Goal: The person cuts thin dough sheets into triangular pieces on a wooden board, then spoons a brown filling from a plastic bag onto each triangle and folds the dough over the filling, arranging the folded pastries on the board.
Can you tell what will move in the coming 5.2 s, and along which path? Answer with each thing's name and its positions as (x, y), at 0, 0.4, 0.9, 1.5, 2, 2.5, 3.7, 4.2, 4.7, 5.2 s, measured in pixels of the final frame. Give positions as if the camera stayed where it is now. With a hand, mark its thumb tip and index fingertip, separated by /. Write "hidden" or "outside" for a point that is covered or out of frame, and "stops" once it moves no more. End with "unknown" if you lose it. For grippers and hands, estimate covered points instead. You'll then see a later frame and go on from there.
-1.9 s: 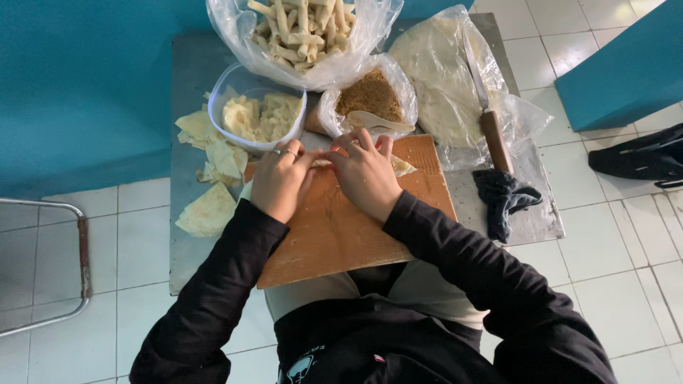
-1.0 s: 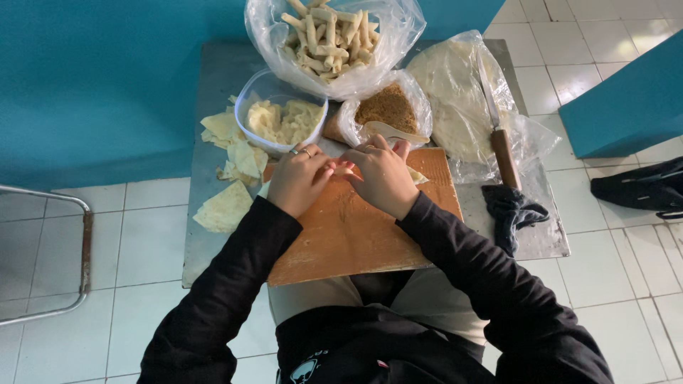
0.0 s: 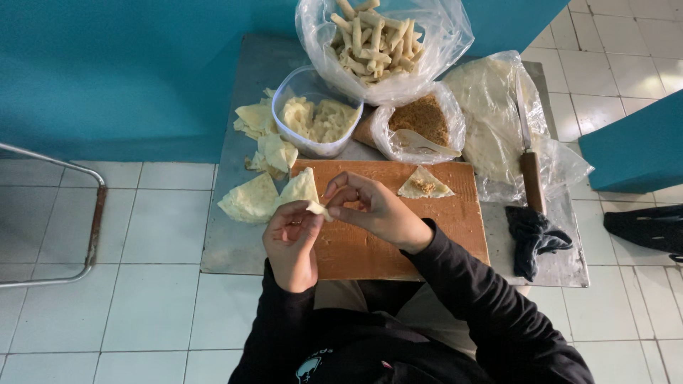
small rolled pastry: (318, 210) (316, 196) (316, 183) (328, 189) (334, 200) (344, 205) (373, 189) (382, 194) (389, 188) (400, 182)
left hand: (322, 206)/(310, 188) (316, 188)/(306, 168) (316, 186)/(305, 170) (328, 198)/(313, 179) (331, 211)/(319, 194) (339, 215)/(326, 199) (378, 204)/(368, 182) (381, 204)/(364, 189) (392, 198)/(376, 184) (397, 191)/(386, 181)
right hand: (328, 209)/(323, 194) (340, 139)/(327, 113) (342, 120)/(331, 89) (376, 202)/(378, 183) (383, 212)/(391, 193) (392, 217)/(399, 201) (398, 210)/(429, 210) (414, 231)/(433, 222) (423, 212)/(439, 211) (436, 203)/(450, 211)

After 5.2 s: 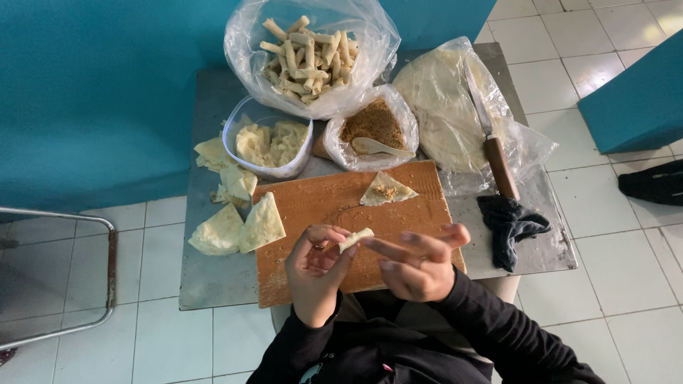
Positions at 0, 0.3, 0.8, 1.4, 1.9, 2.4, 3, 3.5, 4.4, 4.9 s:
small rolled pastry: (355, 239) (366, 243) (371, 237) (374, 208) (377, 187) (382, 194) hidden hidden hidden hidden
left hand: (354, 248)/(342, 241) (359, 254)/(353, 244) (365, 248)/(358, 237) (342, 201)/(330, 178) (381, 182)/(365, 169) (387, 198)/(396, 191) (328, 93)/(340, 48) (383, 189)/(373, 178) (403, 176)/(407, 157) (401, 194)/(414, 164)
right hand: (390, 254)/(399, 264) (378, 251)/(381, 226) (380, 256)/(393, 242) (348, 126)/(345, 99) (427, 157)/(422, 143) (431, 181)/(425, 169) (416, 178)/(403, 164) (411, 186)/(376, 172) (407, 186)/(418, 171) (406, 173)/(406, 145)

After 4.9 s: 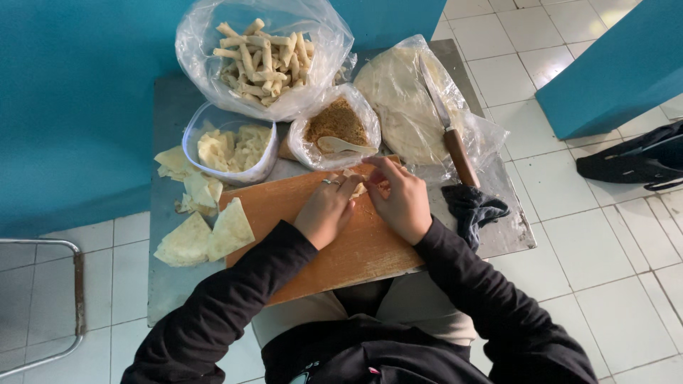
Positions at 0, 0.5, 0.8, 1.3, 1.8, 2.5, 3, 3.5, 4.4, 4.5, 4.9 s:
left hand: (361, 196)/(369, 167) (355, 195)/(373, 166) (352, 193)/(369, 167) (352, 192)/(363, 171) (354, 194)/(360, 173) (346, 187)/(334, 181) (344, 185)/(346, 170) (355, 193)/(352, 185) (345, 197)/(343, 191) (340, 197)/(341, 191) (349, 198)/(343, 187)
right hand: (362, 177)/(358, 150) (357, 185)/(376, 134) (359, 180)/(375, 133) (350, 199)/(351, 144) (349, 198)/(339, 163) (339, 185)/(340, 175) (344, 194)/(341, 179) (349, 204)/(349, 192) (355, 198)/(348, 188) stops

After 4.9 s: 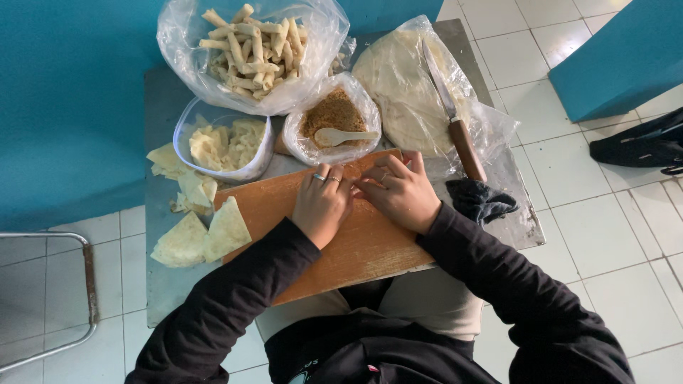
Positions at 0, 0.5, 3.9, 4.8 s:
large plastic bag of rolled pastries: (253, 50) (253, 50) (263, 18) (278, 48)
left hand: (353, 192)/(348, 181) (352, 187)/(339, 182) outside (271, 117)/(300, 76)
right hand: (359, 195)/(353, 181) (356, 187)/(347, 173) outside (330, 134)/(287, 107)

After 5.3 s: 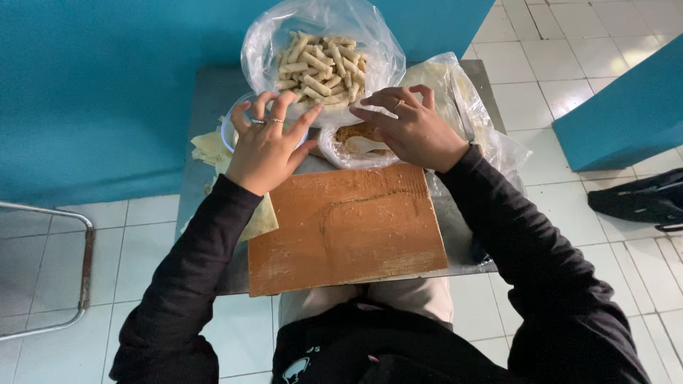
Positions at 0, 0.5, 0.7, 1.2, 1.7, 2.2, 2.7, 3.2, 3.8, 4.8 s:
stack of triangular dough sheets: (263, 219) (263, 219) (263, 219) (263, 219) (263, 219) (259, 214) (257, 219) (246, 232) (248, 240) (314, 220)
left hand: (322, 134)/(330, 94) (307, 150)/(315, 118) (308, 147)/(316, 115) (302, 145)/(301, 114) (262, 238)/(239, 222) (261, 222)/(244, 216) (256, 228)/(244, 228) (245, 241)/(233, 242) (249, 245)/(239, 245) (309, 233)/(306, 232)
right hand: (369, 132)/(346, 105) (357, 111)/(331, 83) (359, 109)/(333, 76) (405, 135)/(391, 104) (437, 216)/(447, 185) (446, 225)/(456, 205) (443, 227)/(454, 208) (445, 225)/(457, 209) (441, 225)/(455, 208) (382, 230)/(385, 217)

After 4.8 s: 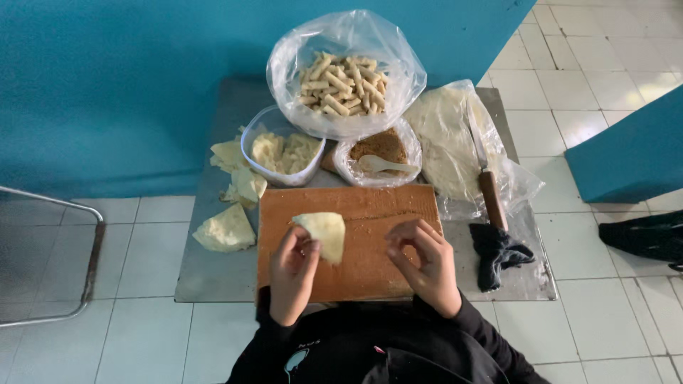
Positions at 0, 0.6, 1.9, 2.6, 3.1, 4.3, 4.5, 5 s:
stack of triangular dough sheets: (323, 233) (370, 240) (353, 243) (368, 252) (359, 246) (362, 241) (358, 240) (347, 246)
left hand: (317, 245)/(314, 244) (363, 264)/(363, 259) (355, 278)/(353, 252) (364, 281)/(360, 254) (353, 278)/(349, 254) (354, 273)/(361, 250) (343, 264)/(355, 250) (343, 261)/(347, 247)
right hand: (391, 249)/(395, 236) (374, 253)/(379, 236) (365, 275)/(364, 261) (368, 269)/(367, 267) (363, 280)/(359, 272) (360, 271)/(361, 266) (359, 269)/(358, 260) (357, 265)/(356, 252)

